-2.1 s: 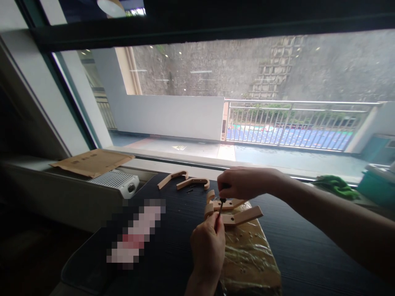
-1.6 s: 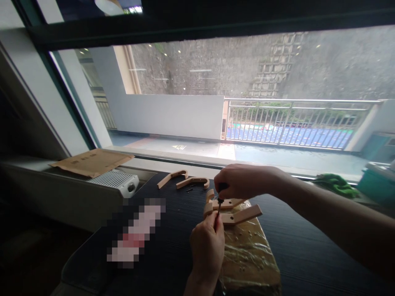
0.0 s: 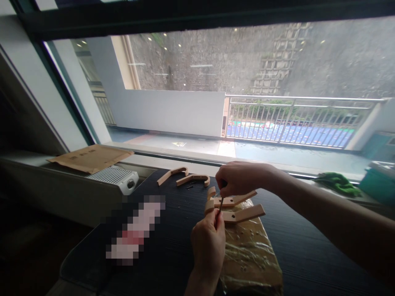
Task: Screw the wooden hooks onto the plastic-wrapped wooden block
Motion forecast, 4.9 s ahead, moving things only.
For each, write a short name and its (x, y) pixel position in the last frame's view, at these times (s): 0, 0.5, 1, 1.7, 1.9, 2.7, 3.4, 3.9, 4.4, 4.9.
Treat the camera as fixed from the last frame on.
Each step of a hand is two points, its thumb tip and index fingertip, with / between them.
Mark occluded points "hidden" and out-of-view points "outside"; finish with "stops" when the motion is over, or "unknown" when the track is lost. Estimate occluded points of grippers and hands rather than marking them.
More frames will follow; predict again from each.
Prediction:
right hand: (224, 194)/(224, 194) (226, 194)/(226, 196) (228, 191)/(224, 195) (227, 195)/(231, 197) (226, 199)/(230, 196) (235, 194)/(230, 198) (233, 195)/(232, 200) (231, 194)/(229, 200) (232, 195)/(231, 202) (229, 197)/(225, 196)

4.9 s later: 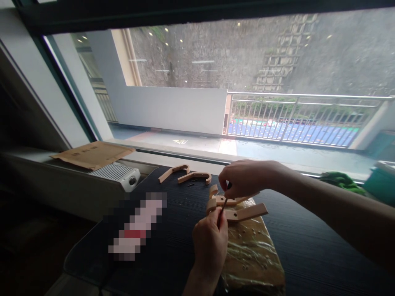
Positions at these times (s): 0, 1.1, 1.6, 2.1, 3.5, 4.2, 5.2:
black-handled screwdriver: (227, 196) (224, 198) (224, 200) (224, 198) (225, 195) (227, 194) (271, 191)
small dark screw: hidden hidden hidden hidden hidden (223, 213) (230, 210)
left hand: (222, 213)/(224, 211) (221, 212)/(223, 212) (221, 213)/(223, 211) (222, 212)/(224, 212) (223, 212)/(225, 212) (223, 220)/(223, 209) (230, 223)/(226, 205)
right hand: (232, 195)/(227, 195) (224, 193)/(227, 193) (226, 192)/(234, 195) (229, 196)/(228, 199) (223, 190)/(228, 192) (223, 189)/(228, 189) (261, 196)/(256, 193)

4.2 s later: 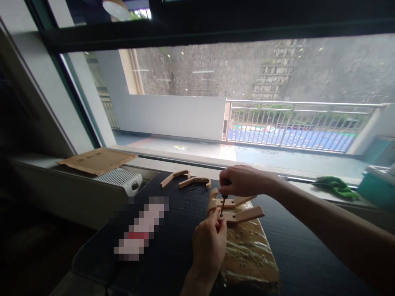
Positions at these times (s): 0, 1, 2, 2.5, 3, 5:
black-handled screwdriver: (225, 196) (266, 193) (247, 202) (235, 208) (233, 212) hidden
right hand: (221, 191)/(226, 191) (256, 198)/(252, 195) (244, 203)/(240, 208) (228, 214)/(234, 216) (231, 217)/(233, 218) unknown

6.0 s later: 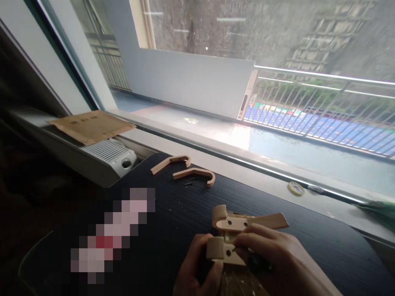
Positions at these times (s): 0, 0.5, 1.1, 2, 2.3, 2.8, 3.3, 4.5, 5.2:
black-handled screwdriver: (258, 262) (245, 264) (243, 263) (241, 273) (243, 260) (234, 264) (231, 276) (234, 272) (231, 264)
left hand: (222, 259)/(219, 243) (222, 265)/(222, 248) (222, 269)/(222, 248) stops
right hand: (242, 255)/(238, 262) (230, 263)/(233, 267) (231, 267)/(234, 272) (232, 274)/(219, 271) (238, 265)/(235, 263) (232, 274)/(229, 275) (225, 276)/(218, 282) (232, 273)/(225, 270) (226, 276)/(224, 269)

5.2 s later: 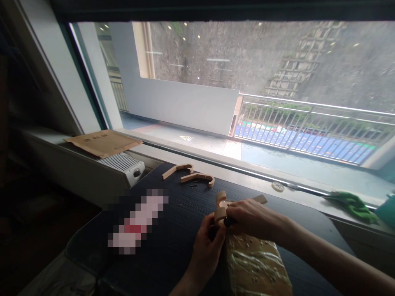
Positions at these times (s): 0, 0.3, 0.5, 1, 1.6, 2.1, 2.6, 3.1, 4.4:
black-handled screwdriver: (231, 222) (252, 194) (254, 195) (242, 203) stops
left hand: (225, 227)/(223, 216) (224, 226)/(224, 218) (224, 225)/(223, 216) (227, 226)/(225, 217) (227, 225)/(225, 218) (225, 225)/(224, 217) (229, 255)/(235, 237) (221, 226)/(211, 206) (226, 150)/(226, 145)
right hand: (228, 228)/(226, 227) (242, 198)/(243, 203) (248, 191)/(250, 198) (237, 195)/(244, 205) (235, 195)/(242, 205) (233, 194)/(239, 203) (235, 194)/(239, 203) (235, 193)/(240, 202) (232, 195)/(236, 204)

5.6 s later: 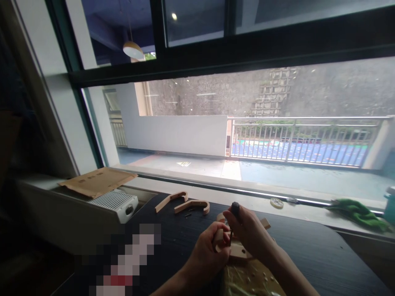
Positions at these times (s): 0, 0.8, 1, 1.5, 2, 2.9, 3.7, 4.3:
left hand: (229, 249)/(230, 234) (228, 248)/(225, 244) stops
right hand: (227, 214)/(231, 223) (225, 223)/(230, 224) (230, 233)/(226, 233) (232, 227)/(228, 221) (231, 233)/(231, 227) (234, 230)/(229, 225) (232, 228)/(229, 227) (230, 223)/(232, 223)

